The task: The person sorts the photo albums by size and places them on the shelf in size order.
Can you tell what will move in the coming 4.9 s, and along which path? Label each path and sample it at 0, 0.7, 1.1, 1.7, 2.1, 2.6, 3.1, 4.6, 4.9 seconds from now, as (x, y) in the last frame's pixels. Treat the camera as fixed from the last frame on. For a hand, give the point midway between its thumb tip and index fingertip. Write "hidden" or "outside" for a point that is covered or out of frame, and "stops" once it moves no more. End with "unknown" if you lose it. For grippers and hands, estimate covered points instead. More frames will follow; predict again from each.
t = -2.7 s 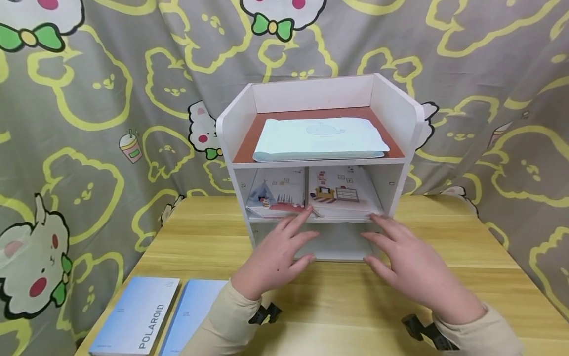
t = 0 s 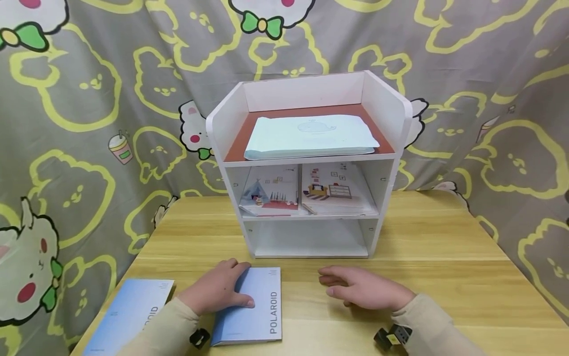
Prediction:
blue Polaroid photo album: (251, 306) (293, 302) (305, 301) (304, 298) (306, 299) (294, 292) (290, 265) (280, 242) (280, 242)
left hand: (252, 288) (297, 283) (310, 282) (289, 276) (288, 278) (285, 259) (273, 246) (269, 266) (271, 278)
right hand: (323, 282) (329, 279) (334, 283) (332, 298) (332, 301) (329, 281) (321, 275) (306, 253) (302, 272)

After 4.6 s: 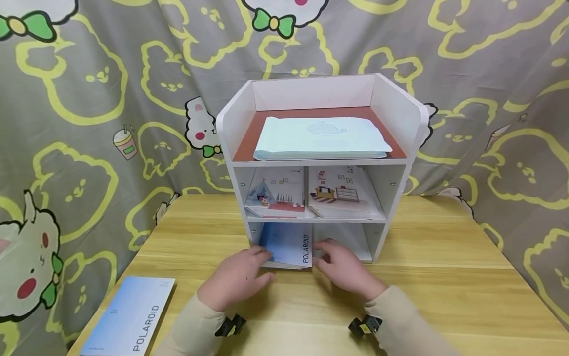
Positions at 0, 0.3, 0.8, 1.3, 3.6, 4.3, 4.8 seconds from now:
blue Polaroid photo album: (131, 316) (131, 316) (131, 316) (131, 316) (150, 317) (189, 308) (223, 315)
left hand: (274, 268) (275, 280) (273, 279) (273, 273) (163, 290) (192, 283) (220, 286)
right hand: (311, 255) (307, 275) stops

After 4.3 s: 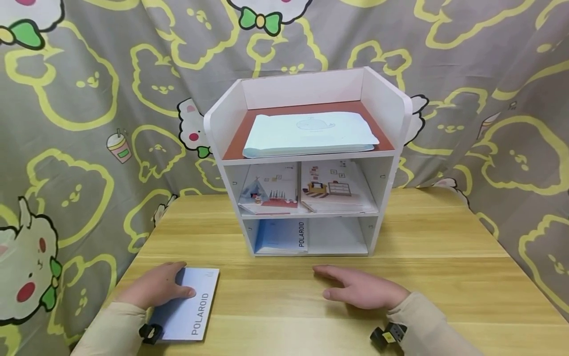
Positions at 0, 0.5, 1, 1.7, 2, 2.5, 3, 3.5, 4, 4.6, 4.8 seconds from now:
blue Polaroid photo album: (184, 306) (218, 312) (257, 305) (308, 300) (307, 300) (306, 299) (307, 299) (306, 294) (311, 291) (331, 253) (338, 246)
left hand: (188, 282) (216, 284) (248, 280) (294, 273) (294, 274) (289, 274) (282, 290) (292, 282) (297, 270) (310, 257) (318, 259)

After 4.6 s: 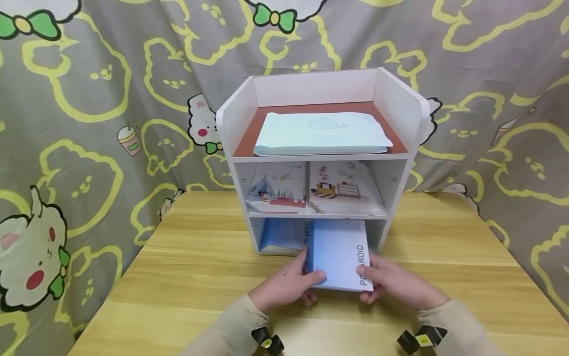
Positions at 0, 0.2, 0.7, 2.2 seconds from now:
blue Polaroid photo album: (340, 255) (346, 248) (350, 246) hidden
left hand: (317, 258) (324, 260) (330, 259) unknown
right hand: (356, 271) (364, 263) (370, 262) unknown

